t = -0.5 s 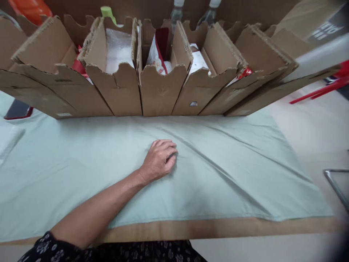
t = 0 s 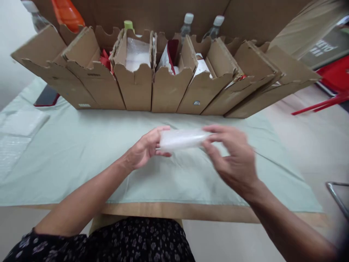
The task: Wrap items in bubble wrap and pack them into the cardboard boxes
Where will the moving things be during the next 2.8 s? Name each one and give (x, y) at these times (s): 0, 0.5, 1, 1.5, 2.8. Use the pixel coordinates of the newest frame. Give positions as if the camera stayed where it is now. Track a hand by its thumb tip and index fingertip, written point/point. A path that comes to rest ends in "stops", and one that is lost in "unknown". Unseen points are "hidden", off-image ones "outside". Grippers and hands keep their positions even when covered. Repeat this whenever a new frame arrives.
bubble-wrapped cylindrical bundle: (183, 139) (141, 149) (145, 150) (139, 150) (139, 150)
left hand: (166, 133)/(172, 131) (136, 137)/(135, 134) (139, 140)/(138, 134) (124, 126)/(132, 124) (105, 122)/(105, 117)
right hand: (209, 141)/(210, 141) (244, 44)/(248, 70) unknown

